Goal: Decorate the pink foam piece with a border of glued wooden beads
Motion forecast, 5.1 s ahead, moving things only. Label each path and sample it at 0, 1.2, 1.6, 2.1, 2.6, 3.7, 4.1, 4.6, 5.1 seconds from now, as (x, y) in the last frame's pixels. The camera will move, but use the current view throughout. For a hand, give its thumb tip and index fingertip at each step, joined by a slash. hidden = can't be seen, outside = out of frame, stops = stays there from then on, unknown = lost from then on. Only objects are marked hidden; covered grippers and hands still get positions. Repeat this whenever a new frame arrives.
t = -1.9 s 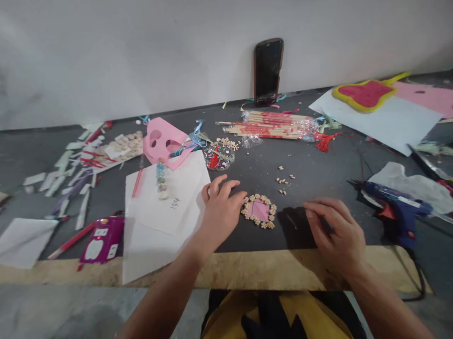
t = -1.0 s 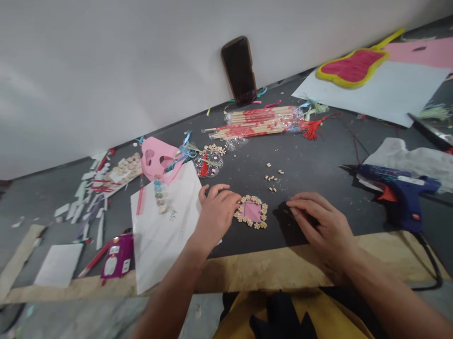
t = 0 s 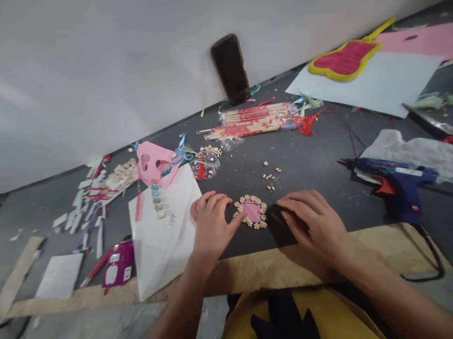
left hand: (243, 211)/(233, 203) (240, 207)/(238, 201) (238, 206)/(238, 200) (238, 207)/(237, 202) (238, 207)/(238, 200) (228, 218)/(231, 213) (229, 218)/(233, 210) (225, 228)/(223, 212) (234, 254)/(230, 238)
right hand: (285, 212)/(275, 205) (248, 199)/(240, 197) (244, 195)/(242, 198) (244, 197)/(245, 198) (244, 197)/(243, 198) (288, 230)/(277, 221) (275, 227)/(268, 222) (332, 224)/(346, 248) (364, 245)/(378, 273)

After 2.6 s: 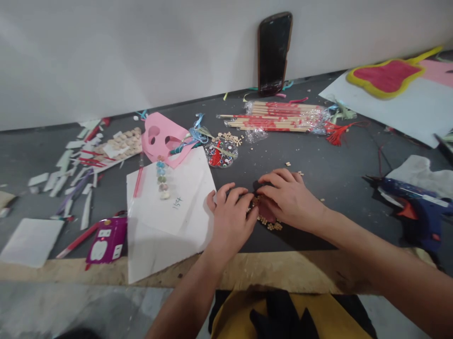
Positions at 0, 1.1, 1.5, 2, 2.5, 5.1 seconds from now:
left hand: (255, 204)/(255, 197) (243, 213)/(245, 209) (243, 214)/(248, 206) (238, 223)/(240, 206) (240, 251)/(241, 234) (206, 182)/(207, 189)
right hand: (263, 196)/(260, 196) (307, 238)/(297, 227) (295, 232)/(288, 226) (359, 240)/(370, 267) (393, 267)/(402, 297) (420, 115)/(408, 106)

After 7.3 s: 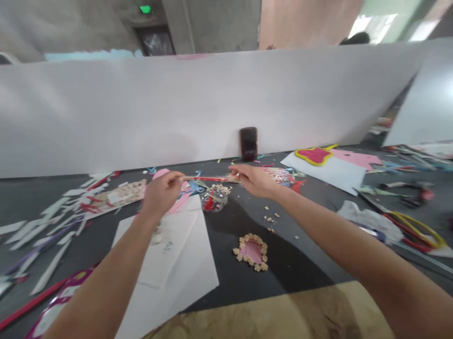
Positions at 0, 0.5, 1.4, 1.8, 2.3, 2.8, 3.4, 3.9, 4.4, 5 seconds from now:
wooden chopstick: (207, 179) (230, 186) (284, 204) (260, 195) (266, 202) (321, 269) (303, 282) (301, 286) (297, 287) (297, 288)
wooden chopstick: (207, 179) (228, 185) (283, 202) (257, 191) (251, 194) (193, 186) stops
clear and red chopstick wrapper: (211, 179) (231, 206) (197, 189) (183, 181) stops
left hand: (182, 178)/(186, 179) (234, 220)/(232, 227) (211, 203)/(203, 182) (237, 206)/(236, 213) (232, 204)/(233, 206) (235, 249)/(237, 241) (230, 252)/(234, 248) (230, 249)/(235, 250) (231, 252)/(237, 249) (236, 255)/(239, 251)
right hand: (241, 175)/(230, 170) (251, 214)/(251, 217) (295, 188)/(288, 196) (270, 182)/(261, 192) (263, 195)/(269, 200) (291, 260)/(287, 257) (282, 269)/(268, 268) (277, 272)/(265, 268) (276, 274)/(264, 272) (276, 276)/(264, 274)

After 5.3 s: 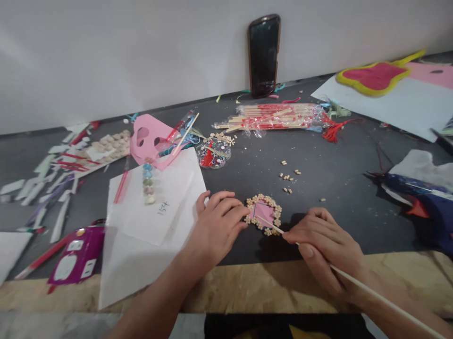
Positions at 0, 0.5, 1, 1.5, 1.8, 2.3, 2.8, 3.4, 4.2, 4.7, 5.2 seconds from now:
wooden chopstick: (343, 273) (343, 277) (334, 276) (328, 275) (330, 276) (360, 280) (371, 288) (370, 288) (377, 280) (379, 277) (379, 273)
left hand: (243, 220)/(249, 213) (245, 220)/(249, 210) (239, 213)/(245, 212) (239, 212)/(245, 211) (240, 212)/(245, 212) (239, 213)/(246, 210) (253, 227)/(259, 225) (253, 226)/(261, 224) (262, 232)/(267, 225) (263, 233)/(267, 225) (267, 234)/(268, 222)
right hand: (303, 246)/(287, 242) (304, 249)/(286, 245) (291, 249)/(280, 241) (286, 249)/(276, 243) (286, 249)/(277, 242) (321, 258)/(299, 250) (333, 264)/(310, 260) (338, 265)/(318, 268) (364, 258)/(340, 264) (361, 257)/(334, 260) (353, 249)/(326, 249)

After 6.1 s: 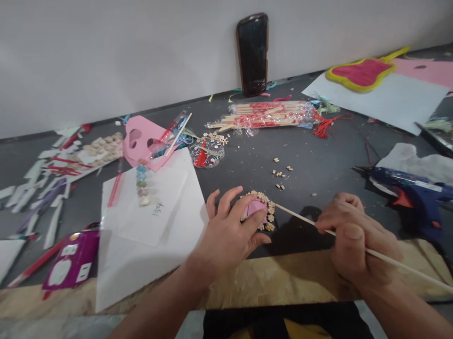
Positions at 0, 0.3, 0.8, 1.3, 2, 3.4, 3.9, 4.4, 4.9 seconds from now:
wooden chopstick: (365, 250) (363, 247) (363, 245) (362, 252) (353, 254) (344, 236) (327, 224) (334, 218) (342, 217)
left hand: (267, 235)/(264, 213) (271, 236)/(265, 213) (271, 238)/(265, 213) (271, 238)/(265, 213) (252, 218)/(246, 203) (245, 216)/(240, 195) stops
right hand: (344, 223)/(322, 232) (337, 220)/(317, 230) (336, 219)/(317, 229) (339, 229)/(318, 236) (307, 225)/(299, 228) (286, 214)/(277, 218) (282, 210)/(274, 213) (287, 206)/(279, 207) (290, 205)/(281, 204)

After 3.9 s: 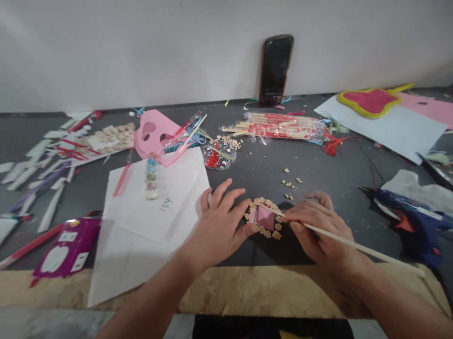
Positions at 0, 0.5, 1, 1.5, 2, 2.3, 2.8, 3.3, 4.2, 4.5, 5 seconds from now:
wooden chopstick: (340, 239) (348, 234) (356, 234) (340, 233) (345, 232) (366, 224) (399, 216) (375, 234) (366, 226) (361, 226) (360, 225)
left hand: (256, 226)/(251, 203) (256, 225)/(249, 202) (257, 225)/(250, 203) (257, 225)/(251, 203) (256, 226)/(250, 202) (252, 221)/(250, 202) (238, 213)/(250, 205) (244, 219)/(252, 216) (264, 237)/(268, 230) stops
right hand: (293, 221)/(287, 222) (299, 217)/(293, 217) (303, 216)/(295, 214) (294, 217)/(287, 216) (298, 216)/(292, 215) (316, 210)/(307, 210) (355, 214)/(340, 226) (319, 231)/(312, 238) (317, 225)/(310, 233) (316, 225)/(311, 237) (317, 227)/(311, 237)

